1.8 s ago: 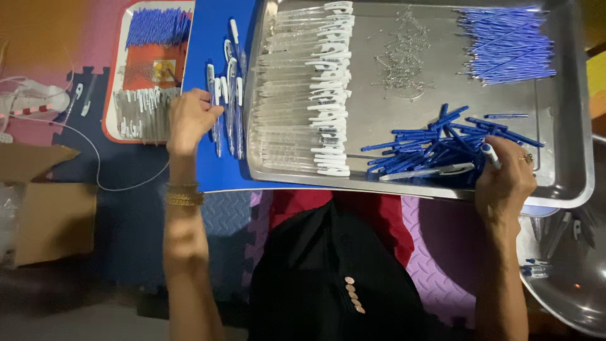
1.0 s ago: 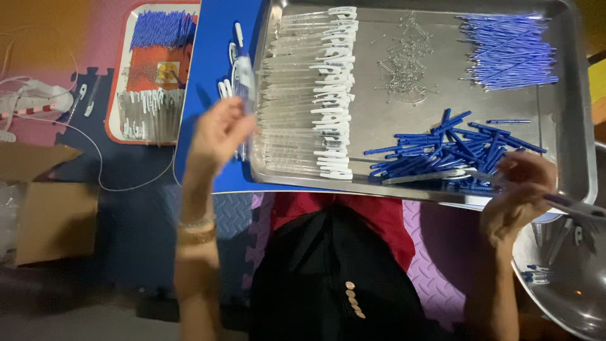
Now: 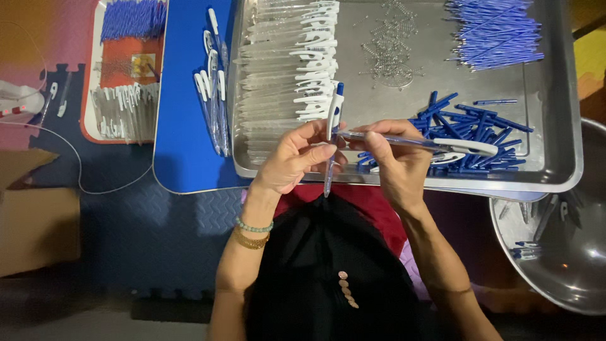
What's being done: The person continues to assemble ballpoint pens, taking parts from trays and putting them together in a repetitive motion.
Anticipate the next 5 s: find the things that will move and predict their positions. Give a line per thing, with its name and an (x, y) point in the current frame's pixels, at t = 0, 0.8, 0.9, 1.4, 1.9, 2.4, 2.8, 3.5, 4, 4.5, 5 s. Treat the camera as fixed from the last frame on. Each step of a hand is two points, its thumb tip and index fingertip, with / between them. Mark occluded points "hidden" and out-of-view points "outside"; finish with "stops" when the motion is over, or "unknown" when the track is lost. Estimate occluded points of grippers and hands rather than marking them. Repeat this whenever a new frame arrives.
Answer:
clear pen with white clip and blue button: (421, 144) (385, 199) (404, 193) (417, 84) (454, 61) (466, 55) (485, 63) (494, 96) (450, 113) (513, 79) (590, 54)
clear pen barrel with white clip: (332, 140) (339, 144) (339, 145) (347, 177) (346, 197) (345, 203) (349, 206) (346, 207) (347, 207) (345, 207) (341, 205)
dark blue pen plunger tube: hidden hidden hidden (374, 128) (399, 122) (416, 116) (437, 111) (444, 128) hidden hidden hidden
thin blue ink refill: hidden hidden hidden hidden (379, 148) (387, 149) (396, 150) (395, 148) (402, 150) (424, 143) (511, 71)
left hand: (334, 148)/(341, 128) (345, 151)/(346, 124) (343, 152)/(346, 125) (352, 183)/(365, 135) (350, 203)/(373, 150) (350, 207)/(374, 159) (354, 210)/(378, 163) (353, 212)/(376, 164) (356, 211)/(382, 165) (353, 210)/(382, 169) (350, 208)/(377, 166)
right hand: (367, 131)/(371, 132) (342, 160)/(348, 152) (353, 153)/(358, 151) (374, 124)/(371, 124) (436, 81)/(422, 86) (447, 88)/(435, 87) (459, 86)/(448, 91) (460, 112)/(458, 117) (422, 137)/(408, 128) (476, 102)/(465, 119) (559, 58)/(543, 67)

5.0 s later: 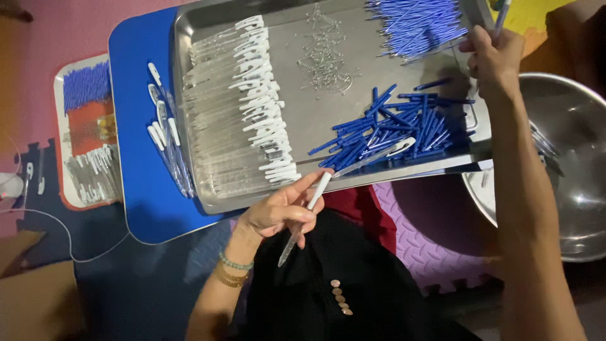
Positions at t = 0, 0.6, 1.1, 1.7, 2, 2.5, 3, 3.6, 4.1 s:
clear pen with white clip and blue button: (500, 19) (487, 22) (446, 39) (429, 36) (438, 56) (425, 87) (421, 109) (425, 117) (423, 150)
clear pen barrel with white clip: (305, 218) (286, 112) (282, 81) (214, 69) (218, 82) hidden hidden hidden hidden
clear pen barrel with white clip: (167, 161) (167, 161) (167, 161) (167, 161) (167, 161) (167, 161) (167, 161) (158, 166) (225, 169)
thin blue ink refill: (437, 50) (429, 51) (425, 56) hidden hidden hidden hidden hidden hidden
left hand: (312, 218)/(332, 172) (300, 109)/(306, 88) (290, 94)/(290, 82) (225, 71)/(231, 57) (231, 89)/(237, 75) (259, 185)/(259, 170) (161, 165)/(149, 151) (155, 164)/(148, 149) (227, 174)/(231, 155)
right hand: (475, 29)/(464, 40) (470, 31)/(467, 25) (444, 54)/(451, 66) (430, 51)/(441, 52) (438, 70)/(439, 53) (421, 96)/(422, 88) (414, 114)/(411, 104) (414, 123)/(408, 115) (406, 163)/(373, 147)

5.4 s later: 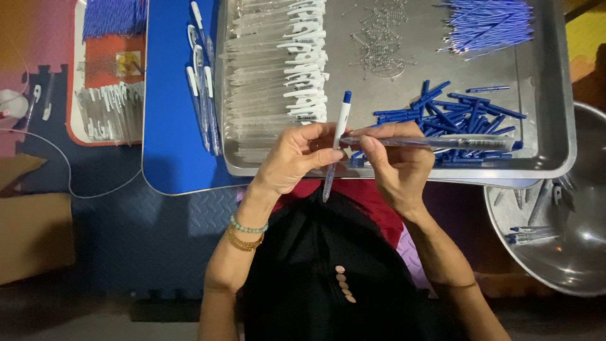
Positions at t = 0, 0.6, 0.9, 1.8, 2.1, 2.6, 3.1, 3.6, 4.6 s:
clear pen with white clip and blue button: (426, 142) (399, 191) (454, 73) (466, 50) (511, 54) (437, 83) (474, 27) (506, 19) (565, 29)
clear pen barrel with white clip: (336, 147) (337, 148) (341, 162) (341, 191) (336, 196) (332, 186) (331, 110) (326, 42) (254, 7)
dark blue pen plunger tube: (347, 97) (348, 94) (365, 116) (397, 115) (432, 103) hidden hidden hidden hidden
thin blue ink refill: hidden hidden hidden (375, 141) (380, 142) (383, 130) (407, 69) (431, 40) hidden
left hand: (346, 157)/(350, 128) (347, 152)/(351, 129) (346, 170)/(355, 131) (349, 194)/(368, 142) (346, 197)/(368, 150) (344, 189)/(366, 140) (350, 115)/(369, 90) (325, 42)/(339, 42) (266, 14)/outside
right hand: (353, 137)/(364, 133) (349, 152)/(354, 154) (398, 108)/(378, 102) (427, 78)/(416, 84) (460, 75)/(447, 81) (412, 118)/(398, 107) (436, 48)/(430, 60) (482, 18)/(473, 22) (548, 43)/(540, 51)

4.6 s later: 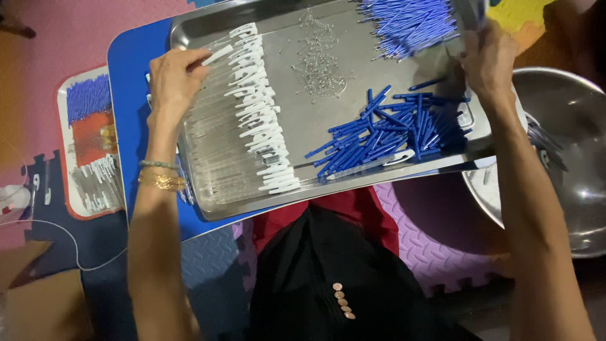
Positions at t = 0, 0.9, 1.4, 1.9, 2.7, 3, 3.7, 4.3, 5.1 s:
clear pen with white clip and blue button: (481, 14) (433, 53) (429, 74) (458, 78) (334, 148) (338, 154) (344, 169) (353, 168) (337, 111)
clear pen barrel with white clip: hidden hidden (159, 167) (134, 172) (245, 179) (249, 181) (255, 181) (260, 181) (287, 197)
dark blue pen plunger tube: hidden hidden hidden hidden (253, 125) (262, 129) (265, 130) (270, 128) (307, 143)
left hand: (210, 69)/(209, 51) (161, 102)/(155, 86) (170, 155)/(153, 142) (162, 169)/(155, 178) (273, 181)/(266, 153) (279, 181)/(272, 154) (281, 182)/(280, 162) (287, 181)/(282, 160) (306, 196)/(306, 160)
right hand: (470, 29)/(466, 37) (425, 72)/(421, 65) (417, 93)/(410, 89) (424, 100)/(407, 106) (280, 166)/(291, 155) (282, 166)/(293, 155) (281, 170)/(293, 164) (288, 166)/(300, 163) (304, 144)/(296, 140)

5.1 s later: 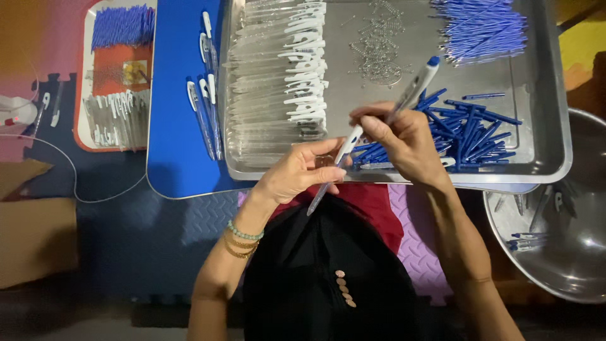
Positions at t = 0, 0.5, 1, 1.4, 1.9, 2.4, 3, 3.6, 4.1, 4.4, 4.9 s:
clear pen with white clip and blue button: (409, 95) (475, 54) (455, 98) (423, 120) (488, 88) (592, 51) (561, 50) (565, 53) (567, 60) (561, 70) (545, 113)
clear pen barrel with white clip: (334, 170) (338, 198) (336, 199) (338, 199) (333, 200) (321, 154) (330, 64) (271, 101) hidden hidden hidden
dark blue pen plunger tube: (363, 122) (405, 118) (432, 138) (398, 146) (435, 129) (539, 68) (516, 86) stops
thin blue ink refill: hidden (379, 146) (380, 146) (383, 155) (407, 148) (507, 68) (488, 81) (486, 76) (483, 79) (483, 80) (488, 81)
left hand: (345, 176)/(351, 141) (348, 206)/(367, 152) (347, 202)/(364, 155) (354, 202)/(370, 157) (348, 205)/(370, 164) (337, 159)/(359, 116) (335, 62)/(340, 66) (284, 104)/(293, 97) (258, 122)/(261, 105) (203, 117)/(188, 102) (201, 121)/(207, 111)
right hand: (364, 121)/(353, 116) (434, 83)/(422, 88) (431, 129)/(434, 131) (403, 150)/(395, 139) (452, 112)/(444, 120) (553, 55)/(541, 70) (541, 69)/(535, 65) (543, 75)/(541, 72) (542, 77)/(547, 76) (541, 81)/(545, 76) (572, 93)/(544, 102)

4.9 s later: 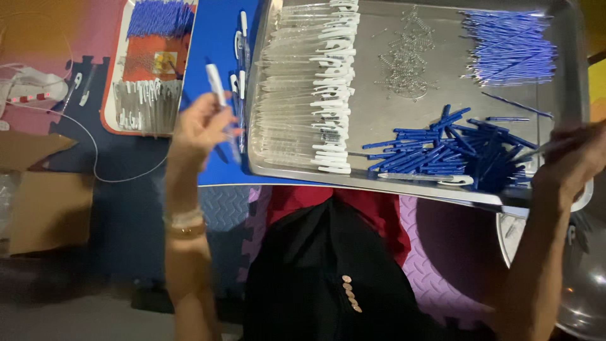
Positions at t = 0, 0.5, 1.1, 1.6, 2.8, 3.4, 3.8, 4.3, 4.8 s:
clear pen with white clip and blue button: (568, 142) (456, 143) (460, 158) (451, 164) (455, 82) (526, 74) (548, 76) (476, 102) (488, 75)
clear pen barrel with white clip: (223, 112) (352, 150) (361, 152) (361, 153) (365, 191) (356, 204) (355, 202) (355, 198) (360, 192)
dark blue pen plunger tube: hidden (361, 99) (371, 105) (370, 106) (408, 135) (456, 112) (491, 99) (525, 118) (525, 118)
thin blue ink refill: hidden hidden hidden hidden hidden (394, 152) (390, 151) (395, 147) (421, 133)
left hand: (231, 114)/(237, 105) (354, 154)/(362, 136) (365, 160)/(372, 139) (367, 166)/(372, 144) (370, 193)/(388, 149) (361, 204)/(381, 159) (359, 203)/(378, 157) (363, 198)/(380, 154) (366, 194)/(390, 152)
right hand: (598, 125)/(569, 131) (407, 147)/(415, 142) (397, 149)/(410, 146) (378, 148)/(398, 149) (427, 106)/(413, 116) (483, 93)/(479, 99) (512, 89)/(507, 91) (450, 128)/(450, 127) (454, 100)/(444, 117)

